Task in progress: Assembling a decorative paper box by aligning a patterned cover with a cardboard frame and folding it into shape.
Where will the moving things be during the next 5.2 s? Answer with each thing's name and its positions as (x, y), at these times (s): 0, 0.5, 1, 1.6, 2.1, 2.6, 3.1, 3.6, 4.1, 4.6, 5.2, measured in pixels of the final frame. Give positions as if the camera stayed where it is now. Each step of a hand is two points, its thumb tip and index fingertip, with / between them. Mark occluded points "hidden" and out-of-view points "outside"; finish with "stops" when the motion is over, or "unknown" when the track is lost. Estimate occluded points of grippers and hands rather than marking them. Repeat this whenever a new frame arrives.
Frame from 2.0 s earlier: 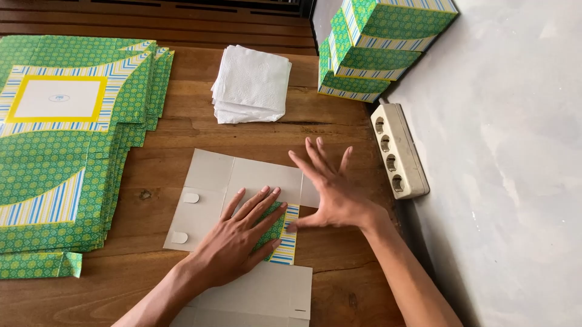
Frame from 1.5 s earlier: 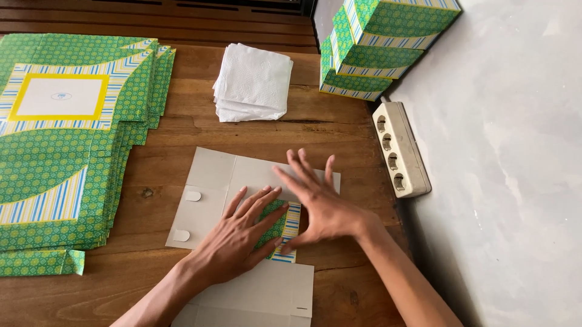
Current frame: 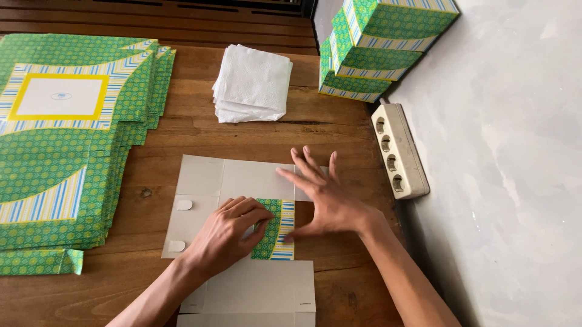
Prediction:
green patterned cardboard box blank: (253, 238) (252, 235) (256, 234) (246, 225) (264, 220) (261, 221) (263, 224) (263, 224) (263, 223) (266, 227) (297, 232)
left hand: (268, 222)/(270, 217) (203, 200)/(173, 188) (221, 232)/(181, 199) (211, 188)/(218, 187) (235, 199)/(243, 188) (234, 212)/(231, 172) (230, 195)/(231, 168) (235, 215)/(231, 171) (236, 247)/(233, 175) (240, 239)/(238, 173) (198, 168)/(254, 166)
right hand: (284, 243)/(276, 168) (266, 236)/(246, 197) (256, 230)/(242, 192) (259, 224)/(243, 192) (258, 222)/(260, 177) (260, 225)/(255, 180) (260, 228)/(254, 182) (260, 228)/(253, 182) (259, 228)/(255, 183) (255, 222)/(262, 189) (332, 204)/(324, 179)

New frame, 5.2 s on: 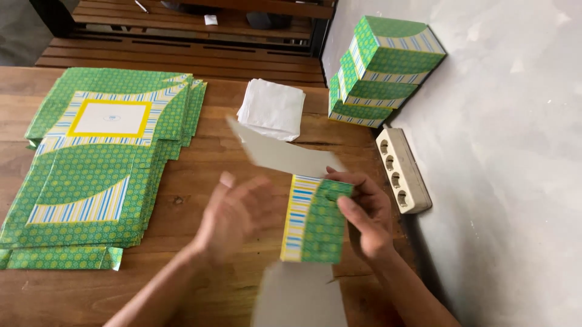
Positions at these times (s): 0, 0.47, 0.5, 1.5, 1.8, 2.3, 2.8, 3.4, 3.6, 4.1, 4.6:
green patterned cardboard box blank: (311, 227) (316, 224) (318, 223) (286, 202) (283, 210) (277, 229) (279, 223) (279, 229) stops
left hand: (225, 176)/(271, 177) (263, 225)/(290, 203) (262, 224)/(288, 201) (251, 197)/(247, 194) (238, 205)/(232, 194) (253, 213)/(238, 175) (296, 258)/(292, 200) (296, 258)/(299, 215) stops
right hand: (340, 202)/(333, 183) (343, 198)/(342, 184) (343, 197)/(341, 184) (339, 164)/(334, 168) (337, 180)/(349, 193) (331, 205)/(344, 214) (323, 199)/(315, 198) (308, 197)/(304, 178) (307, 210)/(301, 176) (310, 248)/(299, 176) (311, 197)/(298, 179)

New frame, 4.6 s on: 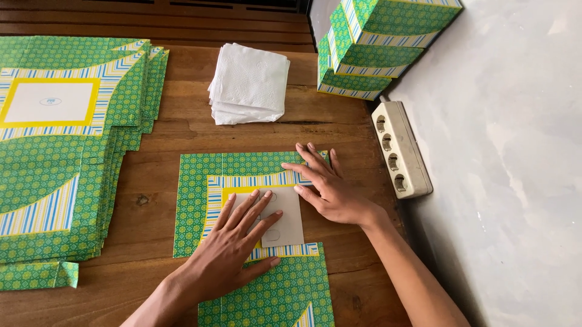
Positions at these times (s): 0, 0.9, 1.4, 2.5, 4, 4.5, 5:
green patterned cardboard box blank: (261, 227) (261, 227) (262, 230) (265, 236) (275, 225) (277, 226) (277, 221)
left hand: (281, 261)/(283, 212) (282, 261)/(283, 213) (213, 250)/(176, 195) (224, 224)/(195, 176) (222, 215)/(197, 195) (211, 207)/(193, 189) (246, 223)/(247, 194)
right hand: (298, 188)/(282, 168) (291, 218)/(283, 164) (292, 220)/(283, 166) (254, 230)/(245, 193) (267, 209)/(260, 177) (267, 208)/(261, 177) (277, 197)/(261, 174)

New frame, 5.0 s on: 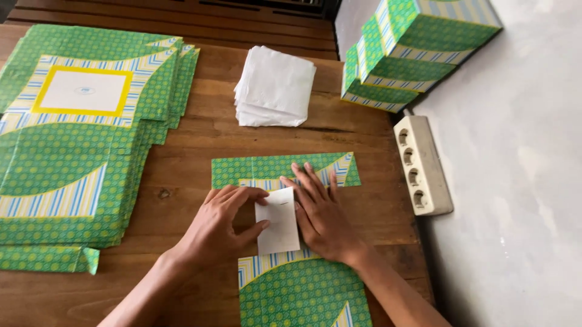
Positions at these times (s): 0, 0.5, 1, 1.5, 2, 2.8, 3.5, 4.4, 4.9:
green patterned cardboard box blank: (293, 227) (294, 227) (293, 228) (292, 229) (292, 227) (294, 227) (294, 230) (295, 230) (289, 204)
left hand: (262, 226)/(265, 198) (259, 200)/(259, 166) (268, 256)/(264, 176) (257, 203)/(259, 173) (263, 247)/(266, 177) (254, 206)/(266, 179) (269, 253)/(266, 179) (241, 223)/(239, 207) (239, 188)/(230, 174)
right hand: (294, 203)/(280, 178) (282, 209)/(286, 174) (282, 209)/(286, 174) (282, 210)/(286, 171) (282, 209)/(286, 170) (284, 209)/(287, 171) (282, 211)/(284, 176) (340, 206)/(341, 193) (349, 203)/(354, 195)

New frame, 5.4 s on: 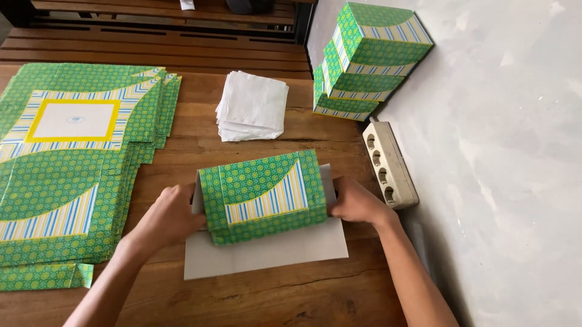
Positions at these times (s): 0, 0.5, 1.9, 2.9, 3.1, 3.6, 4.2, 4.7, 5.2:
green patterned cardboard box blank: (266, 213) (267, 217) (273, 215) (268, 218) (270, 225) (289, 228) (298, 259) (286, 263) (261, 256)
left hand: (206, 217)/(198, 208) (215, 221)/(205, 205) (256, 228)/(255, 201) (254, 211)/(249, 201) (247, 203)/(236, 208) (274, 257)/(251, 261) (226, 200)/(194, 168) (204, 211)/(195, 197) (207, 214)/(199, 168)
right hand: (315, 208)/(316, 206) (315, 190)/(299, 175) (325, 213)/(333, 197) (302, 192)/(296, 182) (315, 210)/(303, 186) (329, 189)/(314, 168) (325, 201)/(295, 195) (311, 203)/(286, 192) (335, 181)/(332, 174)

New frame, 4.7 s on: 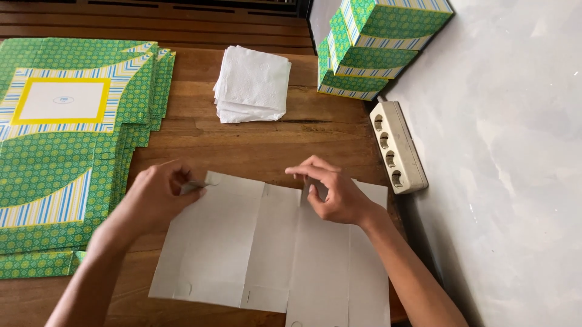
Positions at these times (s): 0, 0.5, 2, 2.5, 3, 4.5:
green patterned cardboard box blank: (289, 251) (264, 243) (268, 216) (257, 219) stops
left hand: (203, 197)/(194, 183) (206, 200)/(197, 152) (299, 233)/(303, 180) (299, 259)/(306, 195) (305, 256)/(303, 200) (304, 255)/(295, 194)
right hand: (315, 189)/(289, 177) (340, 165)/(337, 158) (325, 160)/(311, 151) (296, 218)/(302, 183) (311, 308)/(321, 263) (314, 276)/(316, 234)

